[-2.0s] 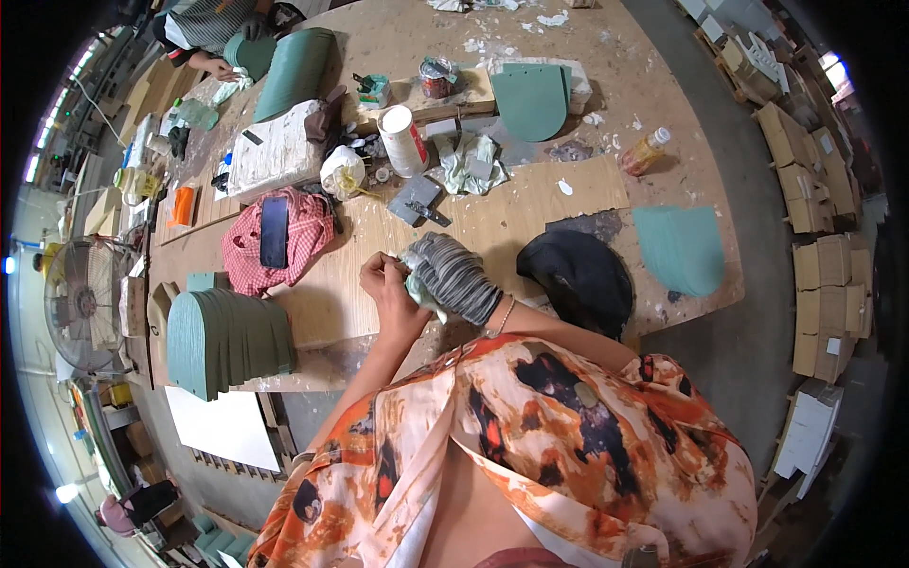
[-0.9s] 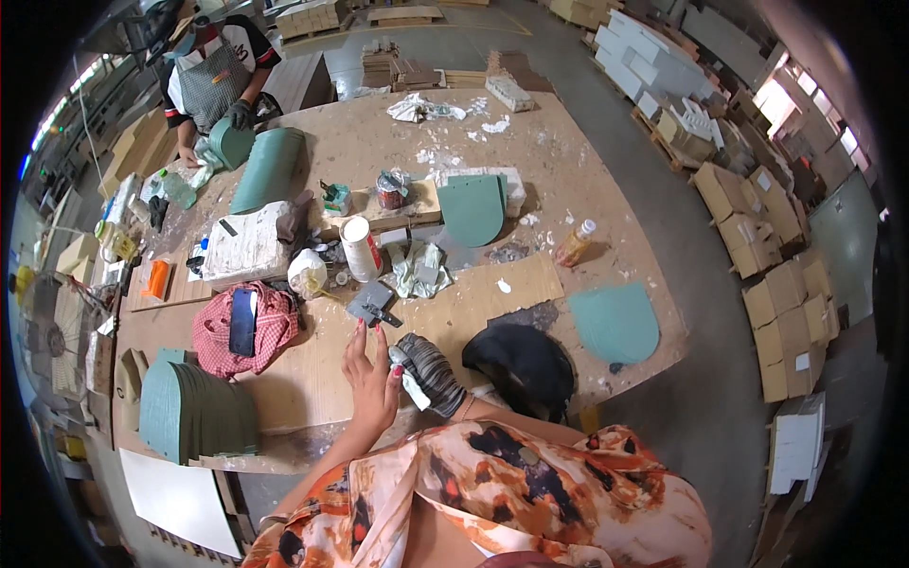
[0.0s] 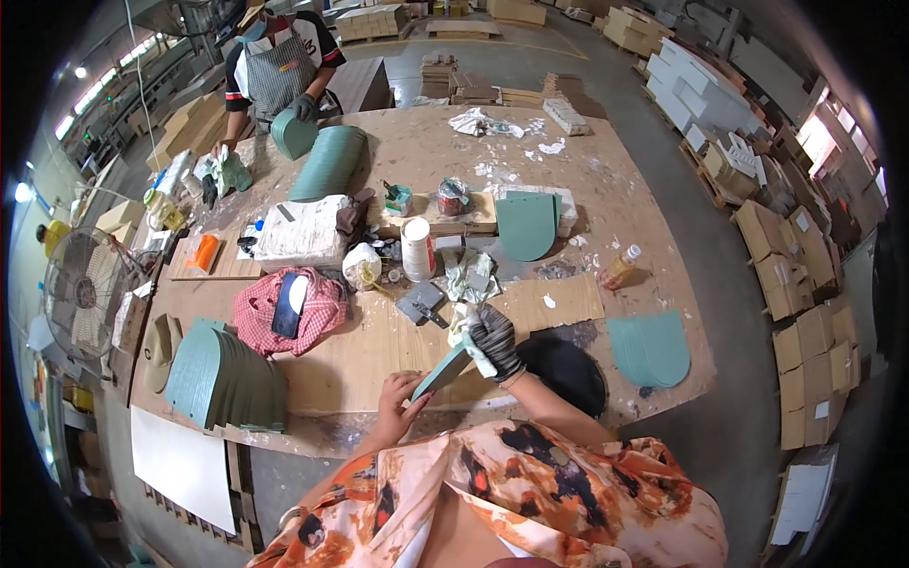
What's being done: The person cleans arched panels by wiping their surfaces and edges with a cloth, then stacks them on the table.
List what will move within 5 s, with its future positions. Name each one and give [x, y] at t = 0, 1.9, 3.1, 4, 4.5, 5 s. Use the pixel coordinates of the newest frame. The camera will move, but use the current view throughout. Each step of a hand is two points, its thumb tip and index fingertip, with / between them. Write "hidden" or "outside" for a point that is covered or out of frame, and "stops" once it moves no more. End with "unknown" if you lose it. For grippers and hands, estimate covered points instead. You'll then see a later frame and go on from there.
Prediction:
green arched panel: [442, 375] [449, 353] hidden [454, 353] [421, 372] [401, 395]
white wiping cloth: [469, 335] [460, 324] [470, 322] [476, 333] [444, 340] [400, 337]
left hand: [428, 398]/[427, 376] [449, 371]/[445, 365] [458, 361]/[458, 355] [447, 375]/[440, 363] [401, 357]/[409, 365] [381, 361]/[399, 363]
right hand: [470, 316]/[463, 322] [464, 327]/[464, 317] [445, 346]/[450, 336] [491, 314]/[483, 314] [446, 344]/[441, 322] [403, 371]/[394, 331]

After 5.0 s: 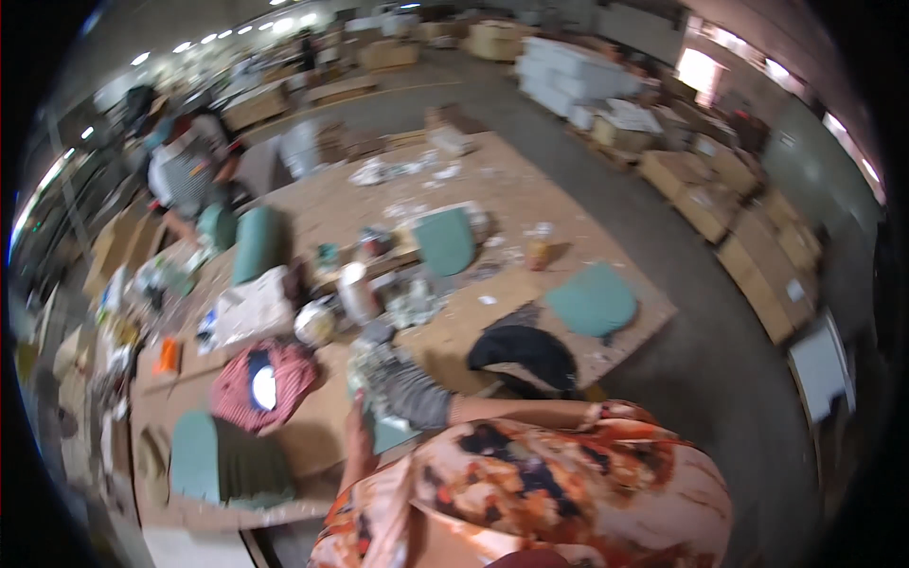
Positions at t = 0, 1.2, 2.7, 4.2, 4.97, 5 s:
green arched panel: [386, 423] [377, 403] [406, 389] [389, 360] [376, 389] [380, 392]
white wiping cloth: [366, 369] [373, 402] [391, 341] [374, 354] [370, 366] [371, 375]
left hand: [357, 397]/[373, 395] [371, 404]/[374, 403] [364, 377]/[382, 386] [344, 363]/[365, 348] [387, 385]/[385, 370] [392, 388]/[390, 371]
right hand: [380, 399]/[359, 365] [385, 421]/[370, 380] [403, 368]/[390, 340] [389, 363]/[361, 344] [389, 369]/[371, 352] [382, 386]/[366, 367]

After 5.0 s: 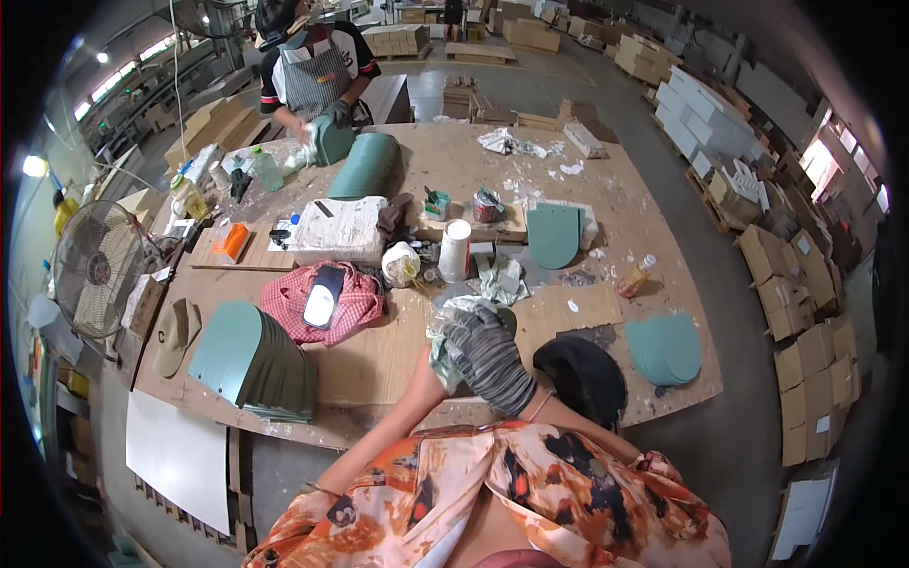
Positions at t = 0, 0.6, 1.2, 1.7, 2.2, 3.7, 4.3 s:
green arched panel: [449, 355] [468, 340] [458, 351] [453, 367] [468, 361] hidden [467, 359]
white wiping cloth: [447, 335] [498, 299] [471, 336] [463, 340] [476, 338] [448, 370] [501, 338]
left hand: [462, 356]/[467, 339] [458, 353]/[460, 337] [457, 365]/[461, 349] [447, 381]/[445, 374] [460, 375]/[457, 372] [457, 382]/[455, 379] [458, 383]/[458, 368]
right hand: [454, 350]/[445, 326] [496, 304]/[487, 294] [474, 340]/[469, 327] [465, 341]/[467, 335] [474, 337]/[470, 327] [451, 364]/[457, 356] [483, 338]/[484, 335]

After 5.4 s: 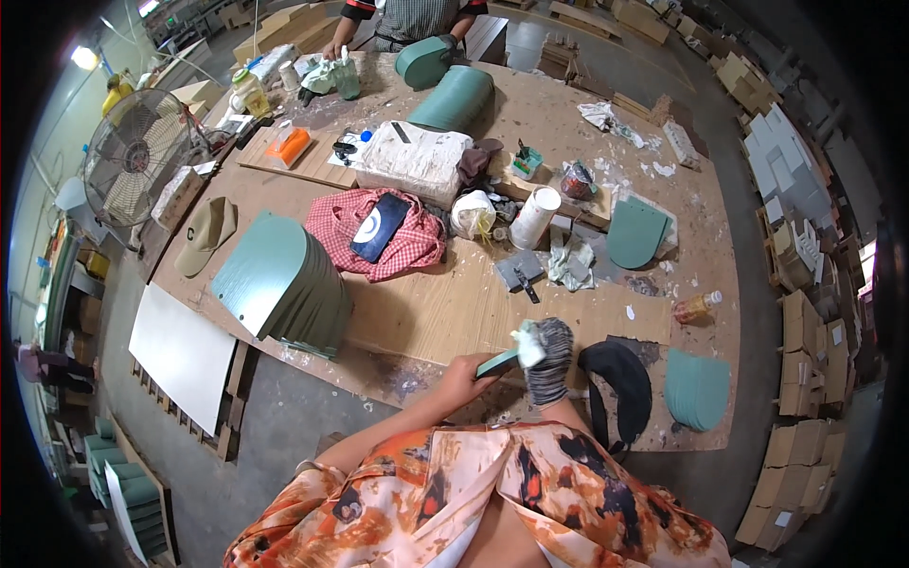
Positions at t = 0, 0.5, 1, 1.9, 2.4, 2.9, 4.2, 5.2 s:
green arched panel: [498, 364] [530, 334] [516, 339] [550, 294] [536, 296] [547, 312] [408, 269] [260, 264]
white wiping cloth: [528, 344] [602, 309] [550, 310] [630, 301] [525, 336] [527, 278] [543, 338] [517, 348]
left hand: [494, 375]/[499, 362] [491, 358]/[497, 348] [519, 332]/[524, 313] [490, 268]/[491, 250] [466, 243]/[531, 247] [480, 268]/[531, 272] [366, 242]/[369, 232] [255, 221]/[251, 197]
right hand: [517, 335]/[529, 338] [590, 305]/[589, 299] [578, 305]/[572, 294] [619, 290]/[604, 283] [532, 363]/[518, 345] [515, 304]/[513, 259] [544, 332]/[537, 323] [543, 365]/[538, 357]

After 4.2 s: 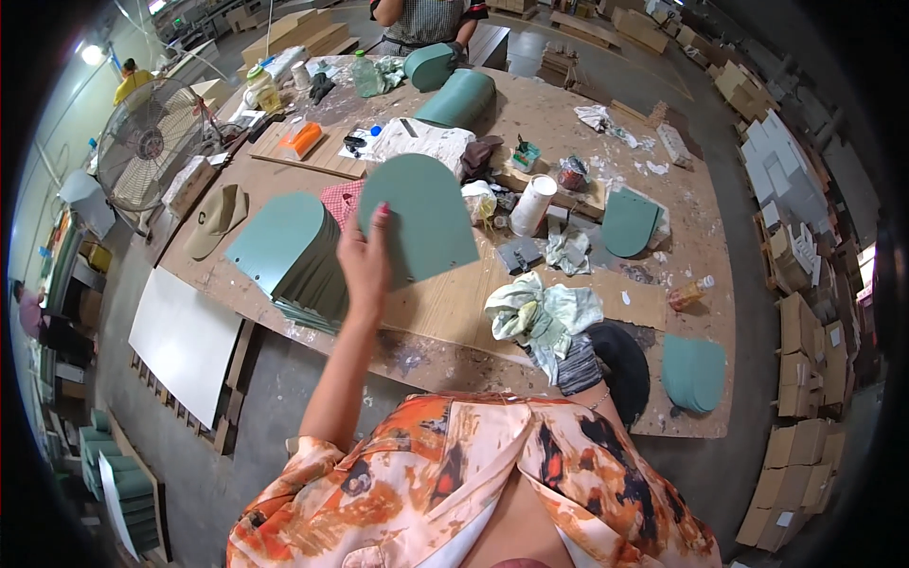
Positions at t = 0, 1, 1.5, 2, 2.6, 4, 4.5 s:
green arched panel: [419, 220] [275, 230] [286, 221] [270, 234] stops
green arched panel: [629, 224] [629, 224] [629, 224] [629, 224] [629, 224] [633, 228] [639, 248]
white wiping cloth: [541, 315] [517, 327] [536, 323] [548, 324] [587, 325] [691, 286] [692, 291]
left hand: [378, 212]/[379, 207] [271, 199]/[267, 177] [311, 240]/[286, 172] [305, 249]/[297, 184] [304, 251]/[300, 200] [612, 228]/[634, 202] [619, 246]/[624, 234]
right hand: [542, 309]/[536, 301] [542, 343]/[537, 336] [556, 356]/[553, 348] [570, 353]/[567, 347] [584, 349]/[581, 344] [696, 287]/[703, 281] [692, 292]/[704, 284]

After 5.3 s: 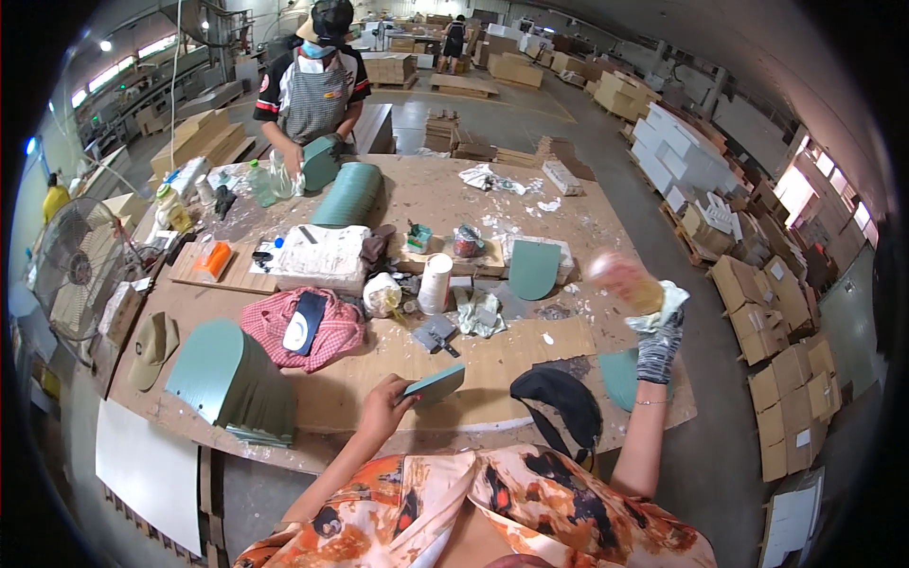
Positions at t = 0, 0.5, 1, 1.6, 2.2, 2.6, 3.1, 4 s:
green arched panel: [435, 383] [421, 388] [448, 386] [445, 381] [451, 393] [453, 393] [442, 385] [425, 370]
white wiping cloth: [663, 305] [629, 323] [629, 325] [650, 331] [636, 312] [620, 322] [628, 310] [436, 363]
plastic bottle of amber liquid: [626, 283] [583, 312] [584, 315] [652, 301] [613, 315] [607, 334] [611, 334] [622, 324]
left hand: [418, 399]/[417, 386] [403, 407]/[406, 393] [425, 401]/[429, 386] [429, 400]/[431, 384] [436, 409]/[440, 393] [435, 405]/[434, 397] [424, 397]/[423, 391] [427, 381]/[425, 368]
right hand: [666, 309]/[664, 301] [640, 315]/[636, 303] [633, 319]/[631, 308] [652, 326]/[645, 316] [644, 308]/[650, 302] [625, 316]/[629, 314] [632, 306]/[636, 302] [443, 361]/[438, 347]

